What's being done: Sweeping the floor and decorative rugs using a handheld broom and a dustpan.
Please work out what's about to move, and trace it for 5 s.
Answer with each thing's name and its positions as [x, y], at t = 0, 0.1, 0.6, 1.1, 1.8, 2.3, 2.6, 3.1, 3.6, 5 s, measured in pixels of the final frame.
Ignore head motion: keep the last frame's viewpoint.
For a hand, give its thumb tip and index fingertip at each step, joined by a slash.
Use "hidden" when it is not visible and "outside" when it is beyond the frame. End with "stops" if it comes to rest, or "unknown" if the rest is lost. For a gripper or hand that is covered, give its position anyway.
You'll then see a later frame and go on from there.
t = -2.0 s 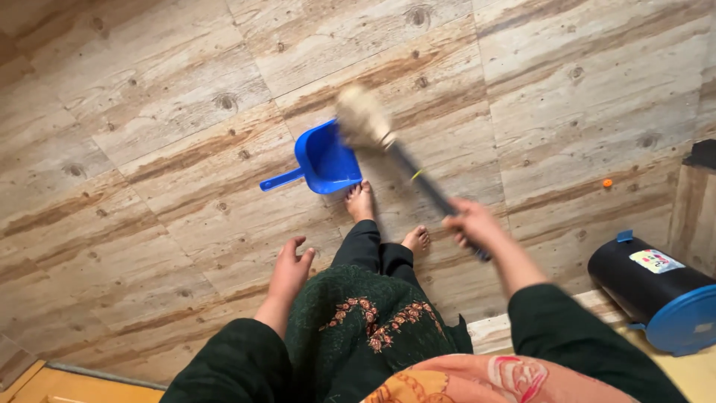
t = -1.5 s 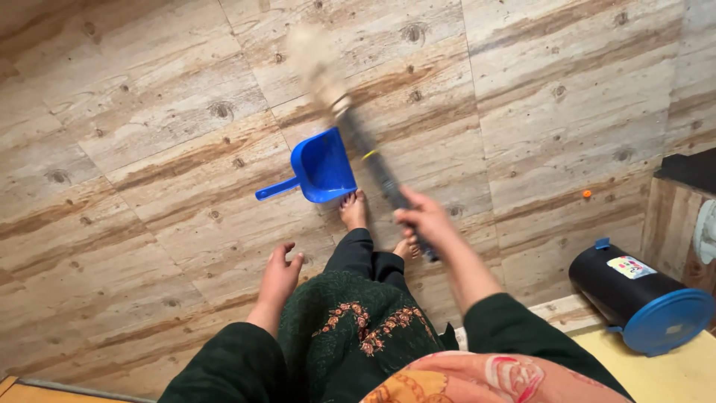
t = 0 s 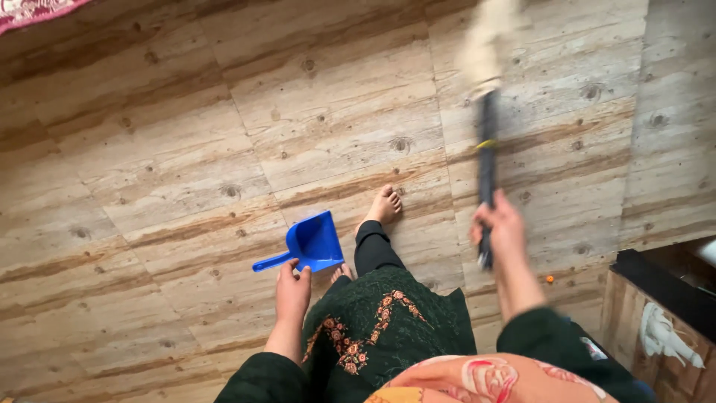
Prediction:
straw hand broom with black handle: [487, 118] [413, 159] [535, 121] [249, 118] [374, 49] outside [404, 69] [605, 93] [531, 148] [489, 13]
left hand: [307, 267]/[295, 260] [305, 263]/[293, 256] [268, 215]/[255, 207] [229, 145]/[217, 137] [273, 122]/[262, 111] [288, 115]/[276, 101] [332, 116]/[320, 103] [329, 88]/[317, 73] [362, 48]/[353, 33] outside
right hand: [481, 203]/[480, 204] [448, 241]/[447, 230] [509, 185]/[512, 182] [287, 169]/[287, 154] [394, 140]/[391, 128] [529, 36]/[530, 32] [424, 155]/[427, 137] [562, 167]/[561, 159] [523, 209]/[523, 200] [484, 91]/[487, 81]

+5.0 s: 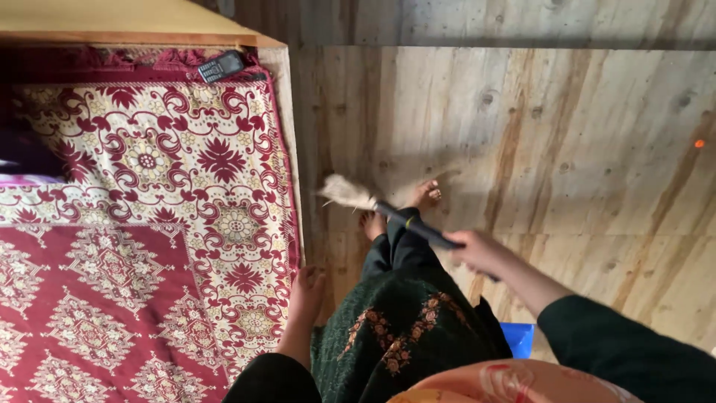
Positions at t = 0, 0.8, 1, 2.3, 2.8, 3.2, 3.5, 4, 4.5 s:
straw hand broom with black handle: [394, 214] [513, 192] [507, 283] [414, 93] [482, 284] [520, 95] [554, 269] [530, 149] [642, 226]
left hand: [322, 276]/[312, 267] [339, 227]/[330, 214] [343, 220]/[335, 209] [309, 182]/[304, 167] [303, 161]/[298, 147] [350, 177]/[346, 160] [400, 187]/[396, 171] [421, 188]/[417, 169] [482, 229]/[471, 207]
right hand: [451, 252]/[443, 229] [500, 279]/[494, 271] [486, 320]/[476, 323] [391, 156]/[386, 163] [463, 280]/[458, 282] [482, 172]/[476, 165] [499, 297]/[500, 294] [497, 196]/[491, 196] [613, 276]/[606, 269]

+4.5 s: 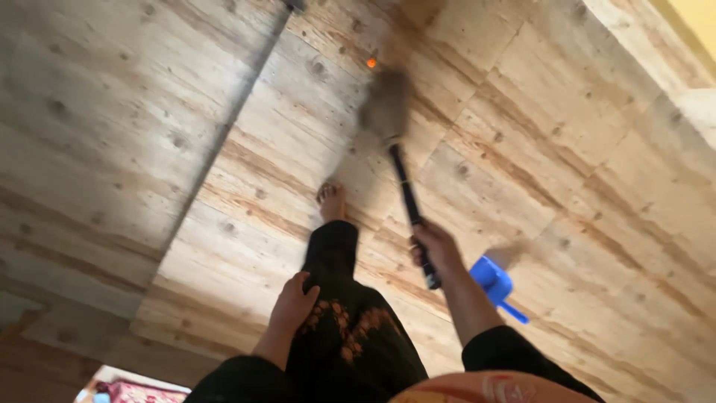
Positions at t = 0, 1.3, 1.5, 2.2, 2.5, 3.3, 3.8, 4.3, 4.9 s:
straw hand broom with black handle: [399, 165] [438, 104] [435, 122] outside outside [451, 117] [496, 7] outside outside
black pedal bin with blue lid: outside outside outside outside outside outside [669, 36] outside outside
small orange ball-like piece: [370, 63] [314, 153] [234, 239] stops
left hand: [317, 287]/[305, 273] [493, 143]/[483, 146] [496, 151]/[488, 153] [594, 80]/[565, 72] [563, 33]/[535, 41] [513, 170]/[486, 169] [498, 49]/[489, 36] outside outside
right hand: [417, 226]/[414, 220] [530, 152]/[512, 132] [555, 135]/[532, 126] outside outside outside outside outside/[698, 8] outside

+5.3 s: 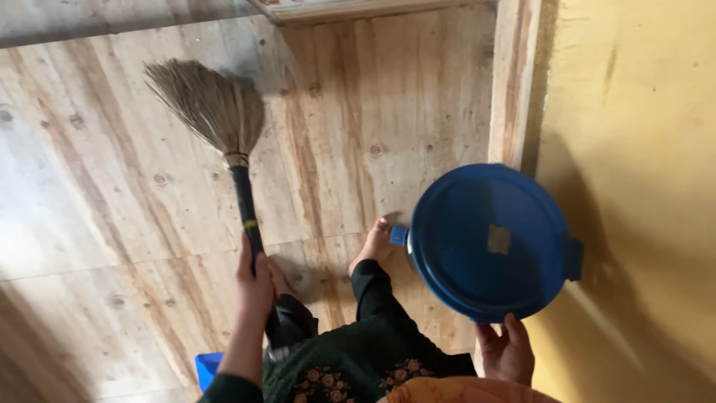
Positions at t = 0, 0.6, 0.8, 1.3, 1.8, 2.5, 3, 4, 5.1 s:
straw hand broom with black handle: [243, 193] [240, 197] [208, 194] [159, 120] [308, 236] [245, 285] [43, 233] outside outside
black pedal bin with blue lid: [490, 242] [522, 194] [510, 160] [511, 80] [513, 92] stops
left hand: [268, 255]/[253, 232] [238, 254]/[232, 232] [223, 260]/[205, 235] [192, 178]/[173, 157] [279, 280]/[282, 263] [224, 323]/[233, 305] [101, 297]/[136, 284] [237, 286]/[245, 277] [221, 313]/[224, 307]
right hand: [511, 316]/[505, 306] [546, 275]/[540, 260] [535, 245]/[530, 230] [521, 164]/[515, 153] [498, 188]/[498, 184] [368, 310]/[369, 296] [144, 335]/[166, 309] outside [41, 122]/[63, 116]

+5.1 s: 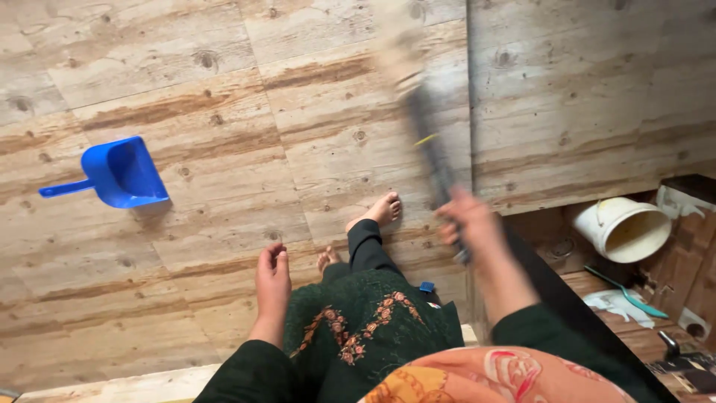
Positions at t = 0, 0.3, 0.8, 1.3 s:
straw hand broom with black handle: [417, 112] [258, 246] [480, 29] [216, 132]
left hand: [283, 253]/[280, 246] [240, 247]/[235, 237] [234, 233]/[233, 225] [204, 231]/[204, 223]
right hand: [446, 201]/[442, 195] [300, 273]/[297, 264] [488, 117]/[483, 121] [271, 163]/[268, 162]

